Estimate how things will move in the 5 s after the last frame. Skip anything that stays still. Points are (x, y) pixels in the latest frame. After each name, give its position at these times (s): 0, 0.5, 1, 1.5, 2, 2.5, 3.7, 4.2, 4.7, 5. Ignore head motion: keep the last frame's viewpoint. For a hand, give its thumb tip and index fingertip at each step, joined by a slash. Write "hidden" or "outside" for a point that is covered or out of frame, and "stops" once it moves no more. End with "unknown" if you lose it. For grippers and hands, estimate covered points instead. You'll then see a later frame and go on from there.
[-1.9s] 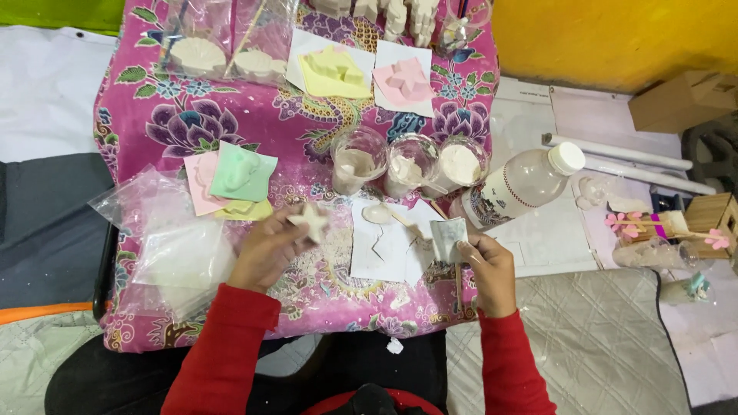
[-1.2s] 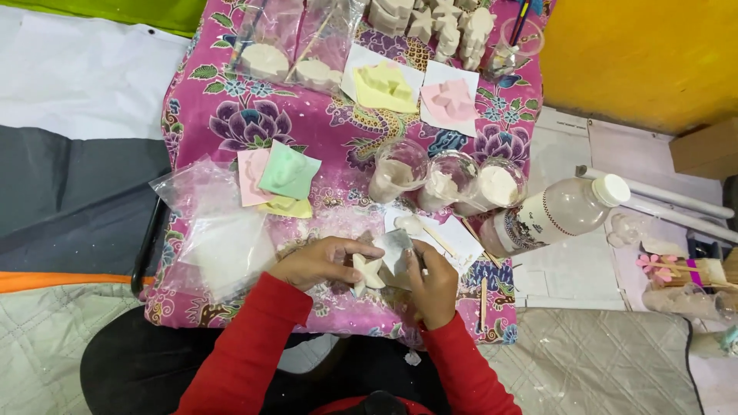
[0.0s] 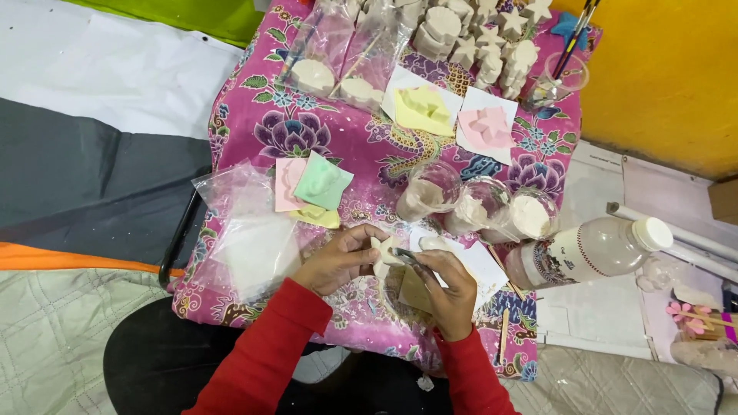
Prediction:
right hand: (413, 264)/(412, 256) (415, 262)/(414, 257) (415, 265)/(410, 261) (411, 267)/(403, 264) (422, 260)/(414, 254) (415, 267)/(410, 254) (426, 271)/(414, 253) stops

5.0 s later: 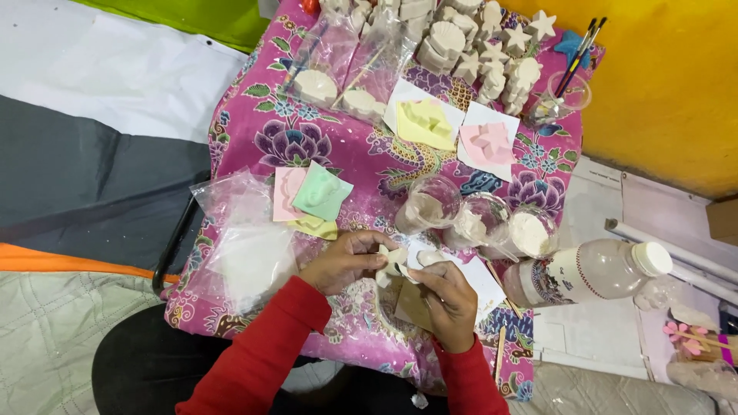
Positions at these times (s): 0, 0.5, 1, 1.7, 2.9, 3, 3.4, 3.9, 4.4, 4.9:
white plaster star: (391, 262) (392, 250) (388, 244) (389, 244) (384, 244) (387, 243) (376, 233) (379, 235) stops
piece of sandpaper: (411, 293) (394, 286) (388, 282) (385, 280) (391, 275) (387, 276) (392, 274) (383, 272) stops
left hand: (383, 262)/(394, 246) (384, 252)/(392, 239) (378, 246)/(384, 230) (381, 240)/(386, 230) (383, 240)/(383, 232) (382, 239)/(383, 233) (365, 231)/(361, 229) (374, 232)/(374, 221) (383, 234)/(382, 224) (377, 230)/(378, 223)
right hand: (423, 290)/(410, 271) (405, 276)/(400, 264) (402, 275)/(395, 260) (405, 262)/(394, 256) (411, 257)/(407, 251) (402, 260)/(395, 252) (404, 272)/(408, 264) (402, 258)/(393, 255) (395, 256)/(383, 250) (398, 256)/(383, 250)

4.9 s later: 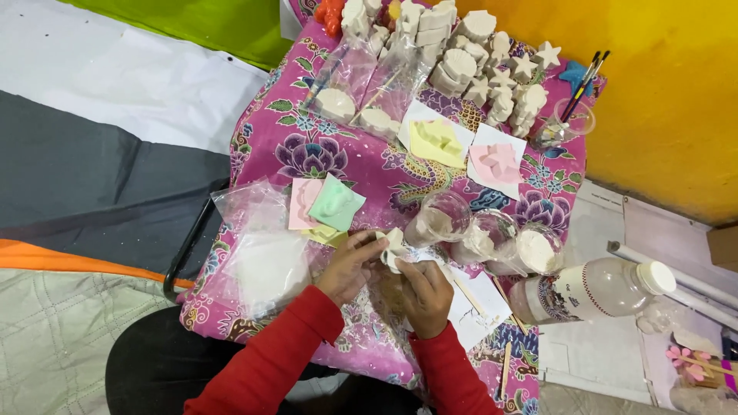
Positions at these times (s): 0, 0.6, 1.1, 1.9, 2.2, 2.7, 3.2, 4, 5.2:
right hand: (409, 265)/(395, 259) (409, 264)/(398, 258) (402, 265)/(389, 259) (408, 262)/(392, 256) (418, 268)/(410, 261) (407, 261)/(395, 255) (412, 262)/(404, 253) (401, 261)/(392, 253) (397, 265)/(385, 258)

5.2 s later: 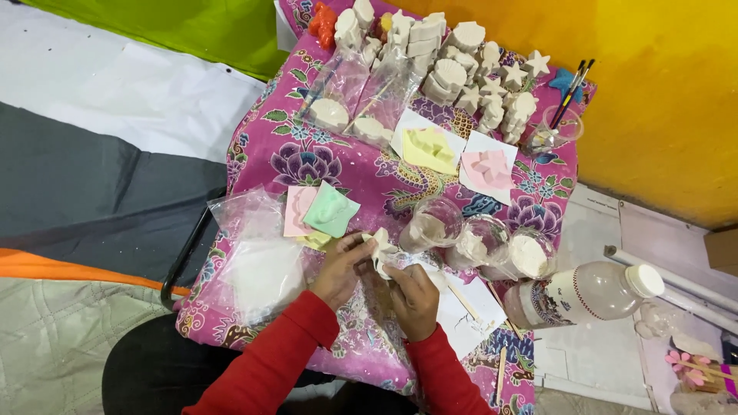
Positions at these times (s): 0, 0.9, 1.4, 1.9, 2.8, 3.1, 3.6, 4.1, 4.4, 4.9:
left hand: (377, 239)/(374, 235) (382, 252)/(382, 249) (387, 247)/(383, 246) (387, 248)/(382, 247) (386, 250)/(383, 251) (389, 250)/(385, 251) (386, 247)/(381, 248) (385, 245)/(382, 247) (381, 251)/(378, 249) (378, 249)/(378, 247)
right hand: (395, 272)/(382, 264) (402, 274)/(401, 259) (404, 264)/(391, 261) (407, 269)/(393, 264) (403, 267)/(396, 262) (413, 266)/(406, 258) (403, 276)/(393, 270) (402, 273)/(391, 268) (400, 285)/(394, 269) (396, 283)/(394, 271)

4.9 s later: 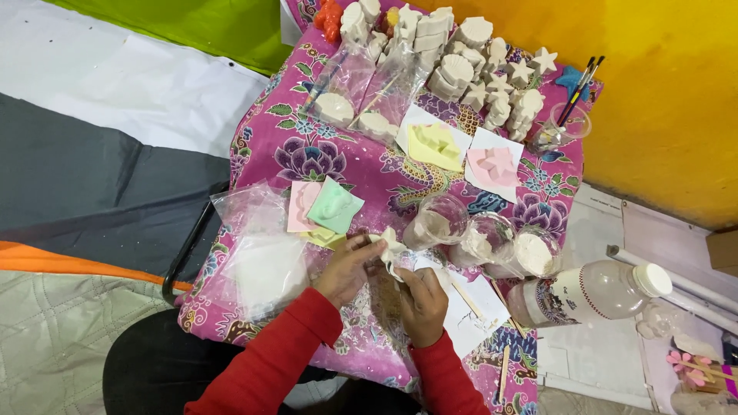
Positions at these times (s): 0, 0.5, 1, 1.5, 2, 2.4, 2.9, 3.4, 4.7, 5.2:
white plaster star: (389, 244) (392, 245) (390, 245) (389, 245) (380, 236) (377, 235) (381, 239) (381, 240) (383, 241) (378, 237)
piece of sandpaper: (390, 284) (391, 280) (389, 279) (390, 280) (390, 277) (392, 274) (387, 270) (386, 272) (383, 273) (388, 269)
left hand: (381, 244)/(381, 242) (391, 244)/(385, 246) (388, 242)/(383, 245) (388, 245)/(381, 244) (379, 231)/(374, 230) (378, 231)/(371, 228) (380, 234)/(377, 230) (380, 237)/(376, 233) (387, 233)/(378, 230) (374, 227)/(371, 229)
right hand: (399, 279)/(397, 267) (403, 266)/(397, 259) (400, 261)/(393, 257) (402, 264)/(394, 258) (399, 265)/(390, 255) (405, 264)/(394, 256) (400, 258)/(388, 252) (398, 260)/(388, 255) (394, 262)/(384, 255) (401, 259)/(394, 252)

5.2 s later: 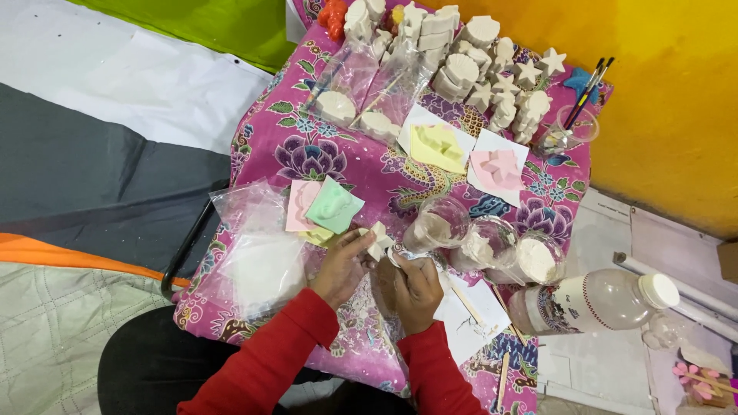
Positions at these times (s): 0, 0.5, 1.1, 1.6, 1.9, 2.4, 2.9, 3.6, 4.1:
left hand: (375, 229)/(372, 231) (384, 240)/(381, 240) (382, 239)/(379, 239) (385, 241)/(381, 241) (382, 240)/(379, 241) (385, 242)/(382, 244) (386, 241)/(382, 241) (378, 231)/(372, 231) (389, 239)/(387, 230)
right hand: (401, 262)/(394, 255) (392, 265)/(388, 257) (408, 260)/(406, 255) (403, 260)/(402, 256) (394, 264)/(387, 258) (397, 265)/(388, 257) (393, 266)/(390, 258) (382, 273)/(375, 266) (407, 264)/(401, 257)

